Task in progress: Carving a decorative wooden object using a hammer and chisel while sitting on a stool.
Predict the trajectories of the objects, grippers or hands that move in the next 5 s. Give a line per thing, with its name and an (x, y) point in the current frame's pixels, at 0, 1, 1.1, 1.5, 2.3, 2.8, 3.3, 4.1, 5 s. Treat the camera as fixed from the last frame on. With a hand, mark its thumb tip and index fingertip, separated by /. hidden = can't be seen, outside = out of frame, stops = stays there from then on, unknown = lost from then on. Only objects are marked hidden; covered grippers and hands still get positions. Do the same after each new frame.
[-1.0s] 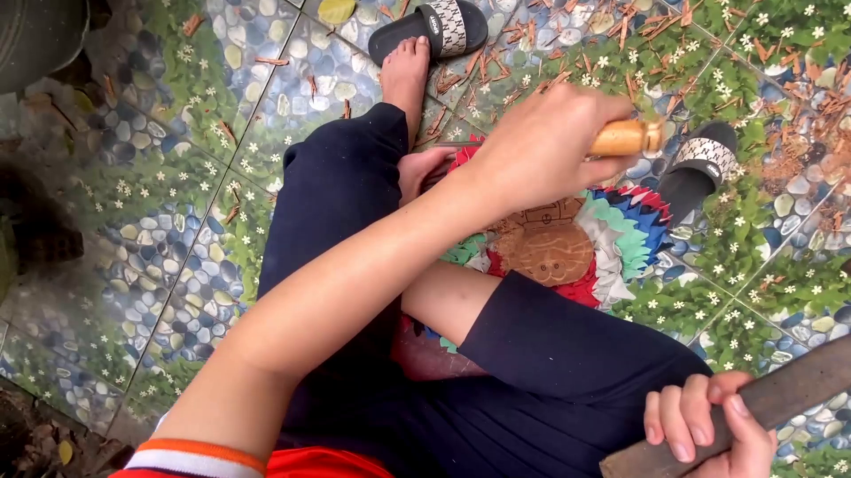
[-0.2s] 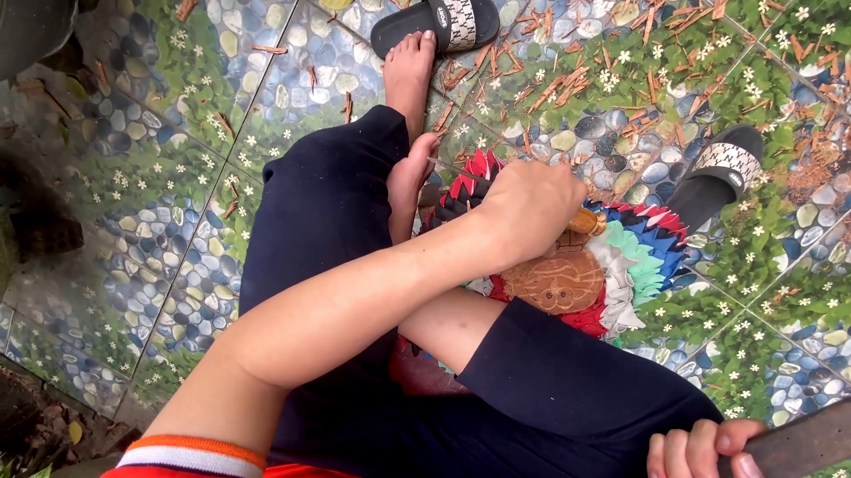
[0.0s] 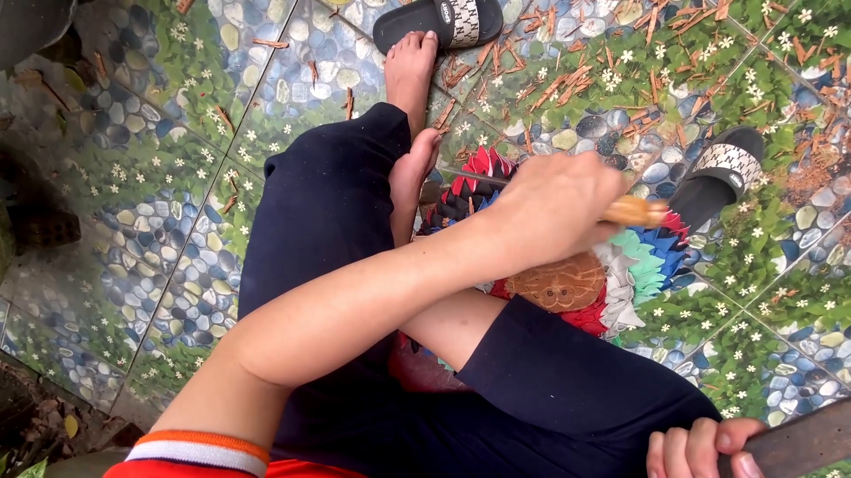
wooden-handled chisel: (617, 210) (693, 229) (691, 228) (691, 229) (698, 252) (693, 268) (694, 275) (713, 247) (716, 241)
hammer with dark wooden handle: (808, 439) (818, 438) (818, 438) (816, 436) outside outside outside outside outside
left hand: (611, 224)/(595, 215) (724, 255)/(680, 257) (721, 252)/(677, 254) (721, 253)/(679, 253) (720, 280)/(679, 279) (714, 293)/(678, 291) (714, 295)/(681, 291) (738, 272)/(695, 272) (741, 267)/(697, 265)
right hand: (740, 456)/(722, 455) (729, 452)/(713, 446) (730, 450)/(712, 447) (729, 449)/(712, 447) outside outside outside (789, 472)/(800, 466) (782, 475)/(783, 464)

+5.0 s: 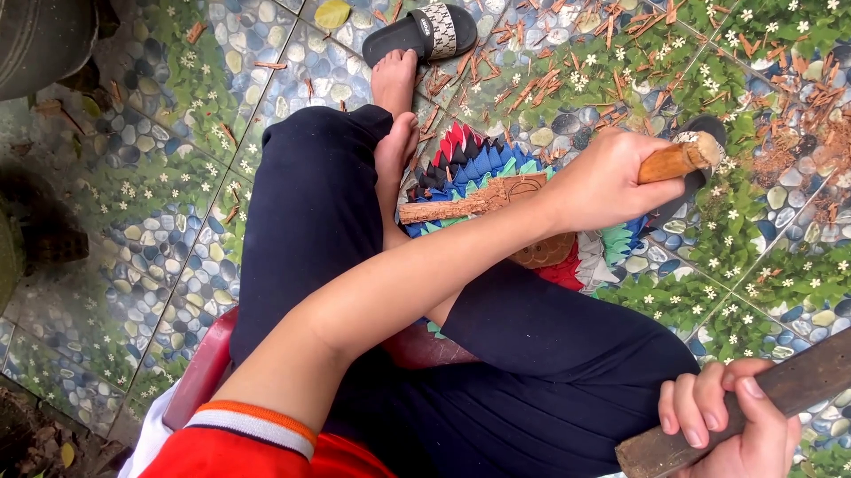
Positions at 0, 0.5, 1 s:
right hand: (739, 378)/(736, 363) (738, 375)/(731, 361) (722, 377)/(711, 384)

